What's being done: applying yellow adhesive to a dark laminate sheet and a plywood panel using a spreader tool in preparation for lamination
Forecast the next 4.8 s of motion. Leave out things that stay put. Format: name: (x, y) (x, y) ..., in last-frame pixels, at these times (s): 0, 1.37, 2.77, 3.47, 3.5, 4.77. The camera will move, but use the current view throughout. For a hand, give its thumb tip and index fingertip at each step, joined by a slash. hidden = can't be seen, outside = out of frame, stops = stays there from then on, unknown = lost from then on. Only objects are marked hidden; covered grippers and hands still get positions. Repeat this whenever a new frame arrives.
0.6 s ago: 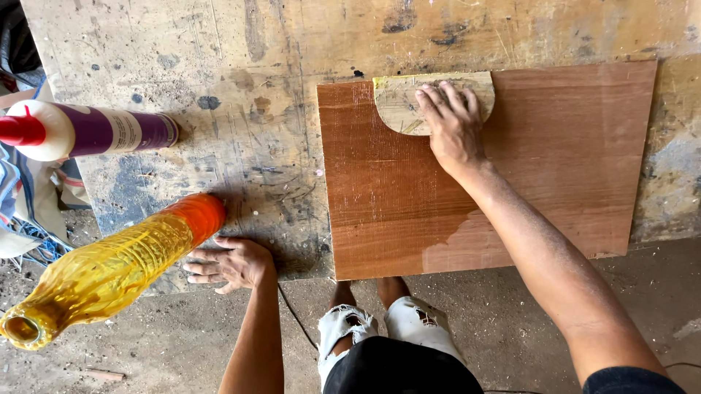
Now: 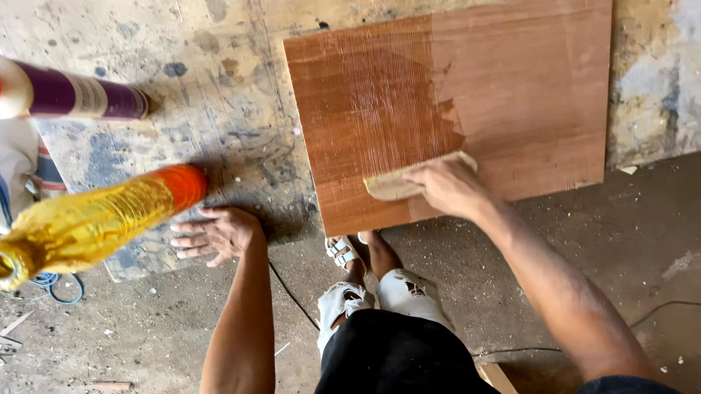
half-round wooden spreader: (419, 177) (456, 37) (510, 45) (506, 33) (505, 35) (640, 268)
yellow and orange adhesive bottle: (104, 221) (104, 221) (104, 221) (104, 221) (104, 221) (98, 196)
left hand: (197, 210)/(171, 226) (196, 214)/(172, 233) (189, 231)/(166, 242) (194, 220)/(167, 236) (193, 219)/(168, 236) (155, 179)/(51, 202)
right hand: (429, 188)/(411, 180) (458, 47)/(444, 28) (516, 55)/(499, 38) (509, 43)/(493, 26) (510, 45)/(493, 26) (639, 297)/(631, 259)

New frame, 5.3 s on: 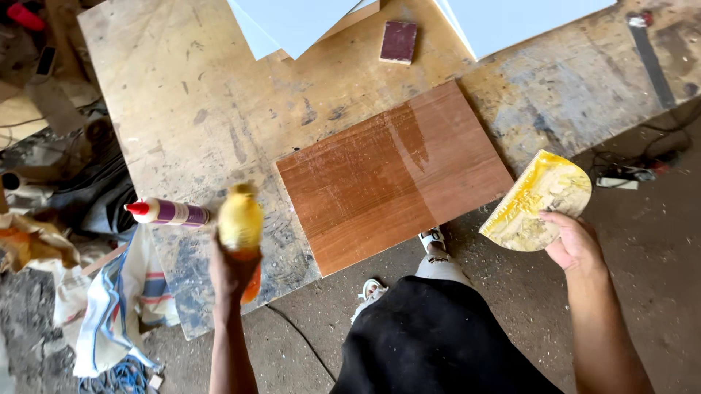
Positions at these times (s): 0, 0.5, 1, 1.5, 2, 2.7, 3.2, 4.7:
half-round wooden spreader: (538, 202) (499, 134) (473, 126) (448, 122) (444, 123) (457, 135) (449, 150) (427, 145)
yellow and orange adhesive bottle: (241, 235) (353, 228) (383, 218) (385, 219) (387, 219) (384, 201) (262, 247) (220, 289)
left hand: (258, 248)/(217, 224) (363, 239)/(349, 202) (394, 225)/(377, 191) (399, 226)/(380, 190) (401, 225)/(381, 188) (398, 219)/(368, 188) (293, 231)/(252, 237) (293, 264)/(258, 295)
right hand: (536, 215)/(540, 201) (500, 143)/(505, 136) (480, 137)/(480, 136) (474, 128)/(473, 137) (469, 122)/(444, 121) (459, 144)/(447, 149) (454, 157)/(440, 157) (441, 151)/(421, 148)

